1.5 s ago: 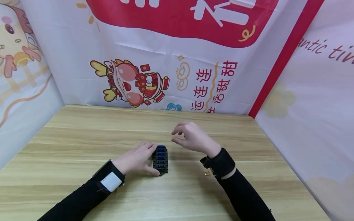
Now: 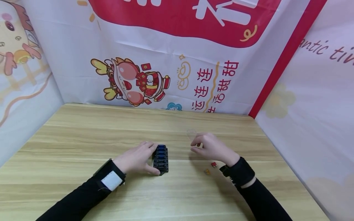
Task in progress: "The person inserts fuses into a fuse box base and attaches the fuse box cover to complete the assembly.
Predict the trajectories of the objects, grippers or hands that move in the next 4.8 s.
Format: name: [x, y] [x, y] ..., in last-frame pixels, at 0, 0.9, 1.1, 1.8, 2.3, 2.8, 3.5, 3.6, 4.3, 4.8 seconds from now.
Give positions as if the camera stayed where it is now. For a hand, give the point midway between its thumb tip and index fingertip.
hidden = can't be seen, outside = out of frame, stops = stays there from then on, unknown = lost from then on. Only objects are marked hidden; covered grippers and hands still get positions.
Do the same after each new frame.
orange blade fuse: [207, 172] [207, 172] [208, 172] [207, 173] [207, 173] [204, 167] [202, 158] [201, 158] [199, 156] [198, 155]
right hand: [188, 148] [206, 171] [206, 171] [207, 171] [206, 172] [205, 167] [199, 157] [198, 157] stops

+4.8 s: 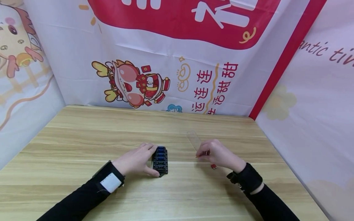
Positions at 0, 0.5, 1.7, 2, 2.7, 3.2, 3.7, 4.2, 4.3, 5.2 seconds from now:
orange blade fuse: [197, 157] [194, 157] [176, 161] [170, 161] [162, 160] [160, 160] stops
right hand: [195, 158] [192, 157] [175, 162] [169, 161] [160, 160] stops

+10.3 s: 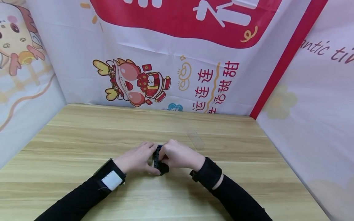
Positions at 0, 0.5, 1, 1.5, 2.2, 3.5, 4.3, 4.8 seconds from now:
right hand: [160, 161] [159, 160] [163, 156] [164, 155] [172, 153] [209, 160] [209, 164] [209, 164]

